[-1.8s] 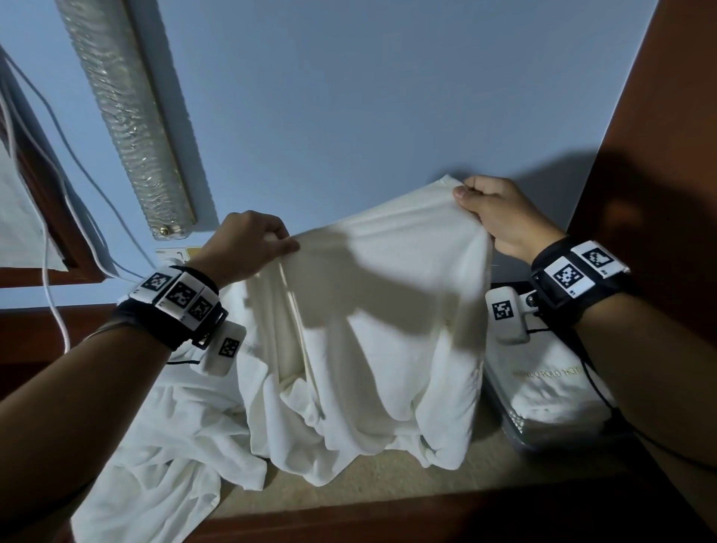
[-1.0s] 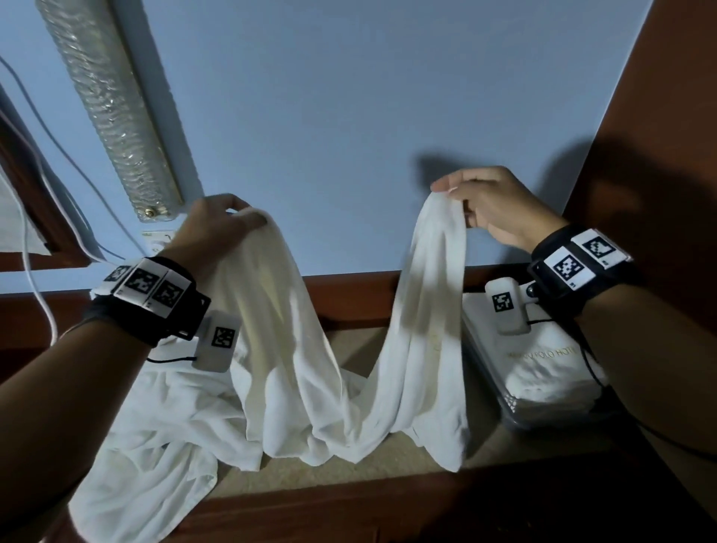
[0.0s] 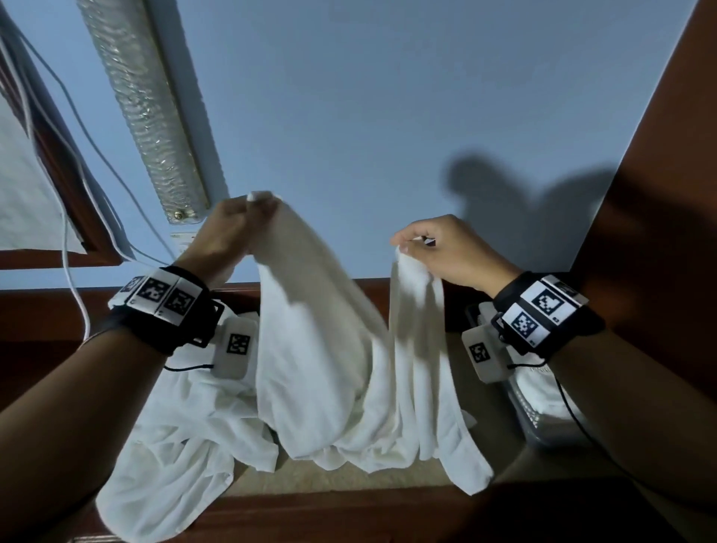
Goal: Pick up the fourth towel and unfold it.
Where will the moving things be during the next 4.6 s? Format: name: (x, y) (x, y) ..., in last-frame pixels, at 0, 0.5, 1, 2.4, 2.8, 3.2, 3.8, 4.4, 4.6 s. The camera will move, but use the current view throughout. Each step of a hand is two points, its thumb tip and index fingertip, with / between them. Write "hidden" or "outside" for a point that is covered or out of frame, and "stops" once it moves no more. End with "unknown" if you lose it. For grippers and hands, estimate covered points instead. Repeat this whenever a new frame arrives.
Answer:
white towel with gold lettering: (347, 364) (373, 371) (353, 377) (308, 346) (329, 303) (339, 318) (325, 335) (324, 368) (329, 353)
left hand: (274, 200)/(285, 219) (344, 251)/(347, 266) (338, 256)/(340, 259) (208, 165)/(212, 175) (196, 148)/(206, 159) (223, 150)/(226, 176) (170, 152)/(172, 167) (252, 180)/(254, 200) (318, 190)/(320, 205)
right hand: (404, 245)/(394, 247) (387, 247)/(377, 242) (350, 246)/(349, 246) (367, 276)/(372, 274) (388, 148)/(405, 174) (411, 209)/(444, 216) (433, 337)/(452, 332) (413, 337)/(413, 322) (317, 224)/(325, 220)

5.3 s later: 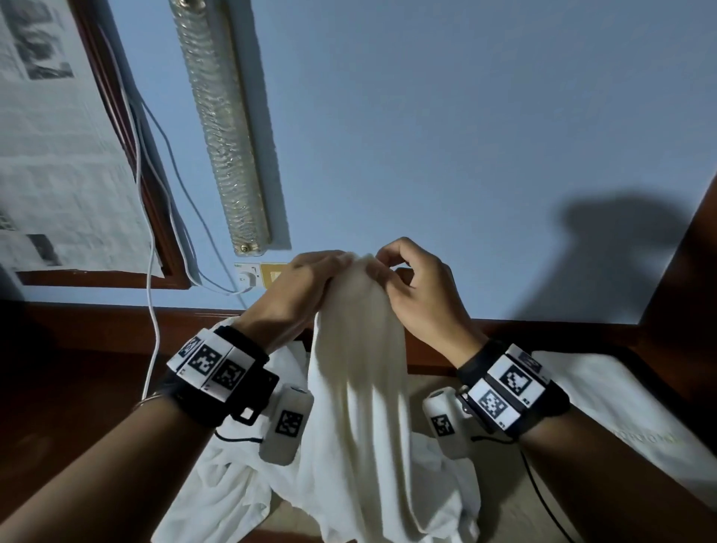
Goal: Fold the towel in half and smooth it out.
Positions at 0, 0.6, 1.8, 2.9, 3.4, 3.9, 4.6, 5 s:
white towel with gold lettering: (364, 409) (373, 414) (378, 373) (407, 307) (397, 328) (400, 354) (431, 364) (433, 386)
left hand: (351, 256)/(358, 279) (356, 275)/(368, 272) (207, 238)/(203, 250) (204, 180)/(194, 182) (195, 218)/(191, 223) (264, 164)/(254, 162) (420, 201)/(418, 186) (422, 228)/(390, 213)
right hand: (372, 263)/(380, 270) (365, 264)/(376, 269) (538, 311)/(527, 280) (614, 185)/(638, 178) (619, 217)/(613, 218) (589, 159)/(576, 146) (437, 183)/(440, 176) (428, 226)/(440, 216)

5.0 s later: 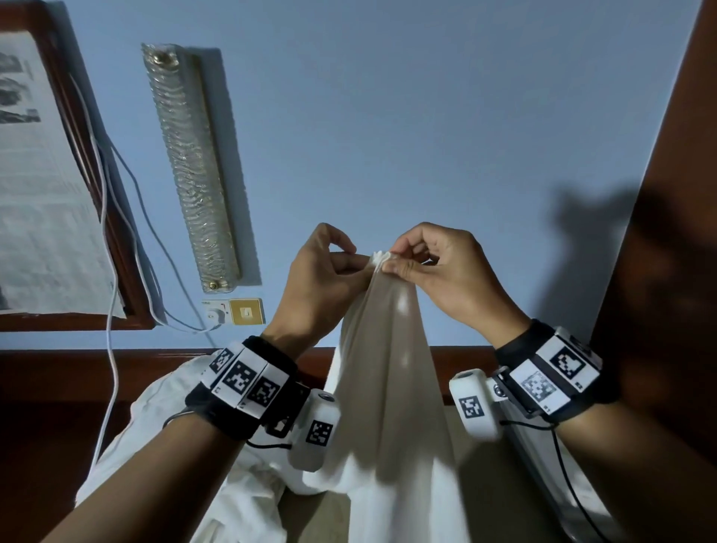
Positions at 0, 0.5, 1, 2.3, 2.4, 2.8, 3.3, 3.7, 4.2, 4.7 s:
white towel with gold lettering: (394, 414) (387, 421) (413, 419) outside outside outside outside outside outside outside
left hand: (379, 267)/(350, 254) (373, 291)/(356, 282) (285, 376)/(291, 368) (183, 427)/(193, 422) (188, 451)/(173, 446) (289, 519)/(297, 465) outside outside/(247, 529) outside outside/(207, 502)
right hand: (384, 265)/(394, 256) (394, 276)/(395, 266) (459, 274)/(462, 266) (520, 287)/(503, 283) (532, 294)/(512, 290) (379, 421)/(362, 411) (490, 379)/(468, 379) (421, 391)/(398, 395) (458, 376)/(434, 376) (490, 352)/(473, 346)

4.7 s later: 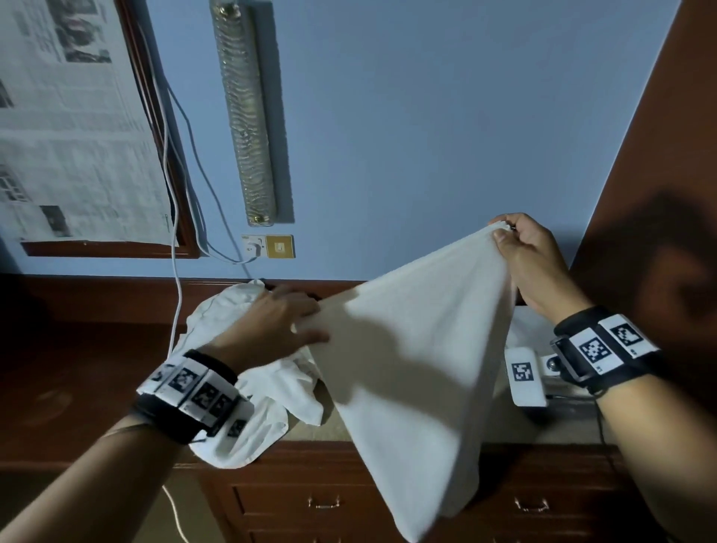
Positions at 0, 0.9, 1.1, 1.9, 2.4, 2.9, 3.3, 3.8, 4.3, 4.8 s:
white towel with gold lettering: (417, 369) (396, 442) (411, 434) (400, 378) (396, 399) (397, 399) (395, 403) (396, 406) (399, 412) (400, 420)
left hand: (333, 337)/(319, 320) (308, 374)/(299, 362) (322, 360)/(308, 357) (356, 306)/(353, 308) (357, 333)/(351, 334) (352, 395)/(344, 394) (356, 424)/(347, 424) (352, 466)/(347, 468) (363, 478)/(354, 475) (369, 497)/(358, 500)
right hand: (498, 229)/(488, 226) (507, 341)/(497, 337) (511, 330)/(496, 323) (443, 307)/(443, 311) (427, 335)/(428, 334) (425, 393)/(419, 375) (441, 436)/(430, 412) (453, 467)/(463, 465) (463, 469)/(464, 473) (467, 485)/(471, 484)

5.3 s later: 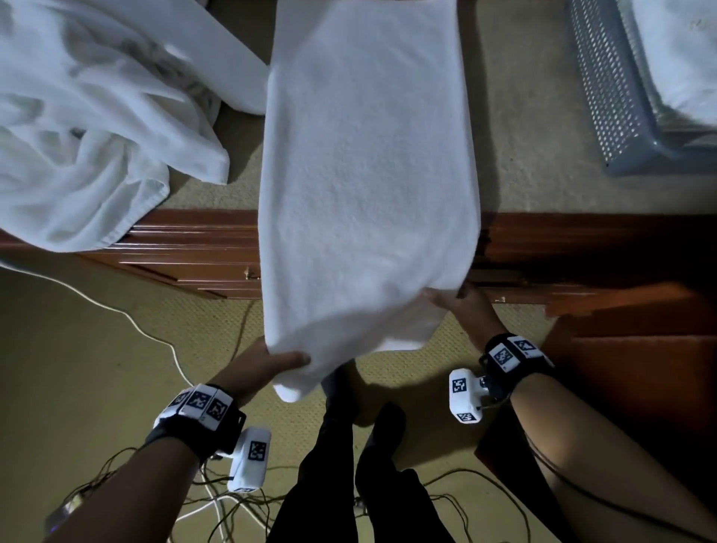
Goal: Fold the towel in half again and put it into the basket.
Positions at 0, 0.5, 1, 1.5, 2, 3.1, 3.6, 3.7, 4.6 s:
white towel with gold lettering: (367, 185) (367, 210) (370, 217) (373, 111) (365, 133) (368, 112) stops
left hand: (312, 365)/(308, 339) (294, 375)/(301, 363) (262, 382)/(242, 340) (205, 180)/(205, 167) (276, 118)/(266, 122) (312, 102)/(318, 91) (271, 113)/(247, 115) (275, 128)/(266, 153) (266, 164)/(276, 197)
right hand: (420, 294)/(427, 282) (415, 348)/(413, 330) (484, 364)/(503, 327) (573, 185)/(561, 191) (454, 117)/(466, 123) (456, 106)/(447, 116) (446, 115)/(465, 125) (442, 135)/(462, 151) (476, 181)/(476, 205)

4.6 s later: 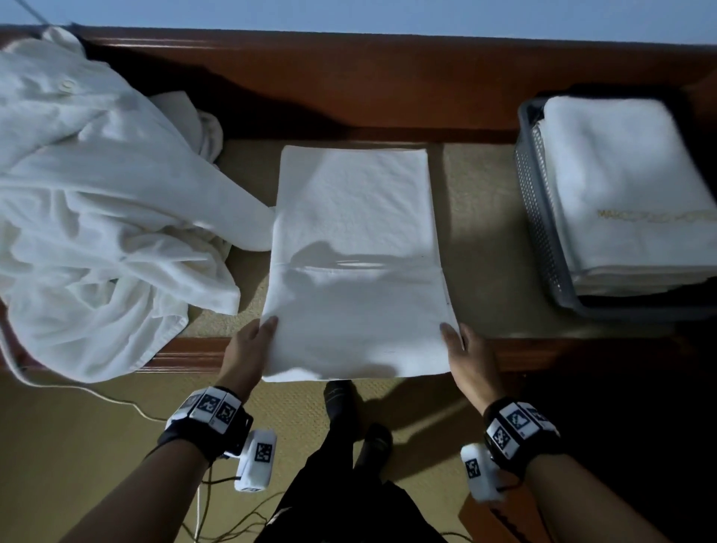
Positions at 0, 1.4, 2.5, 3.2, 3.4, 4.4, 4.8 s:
white towel with gold lettering: (356, 266) (357, 262) (356, 265) (362, 256) (357, 250) (356, 246) (356, 244)
left hand: (274, 315)/(280, 331) (280, 287)/(266, 296) (269, 367)/(301, 318) (270, 215)/(270, 222) (284, 200)/(272, 200) (287, 214)/(265, 201) (335, 265)/(328, 236)
right hand: (443, 326)/(444, 344) (440, 294)/(448, 306) (440, 361)/(408, 313) (449, 217)/(453, 222) (423, 193)/(433, 209) (431, 194)/(437, 194) (391, 257)/(398, 226)

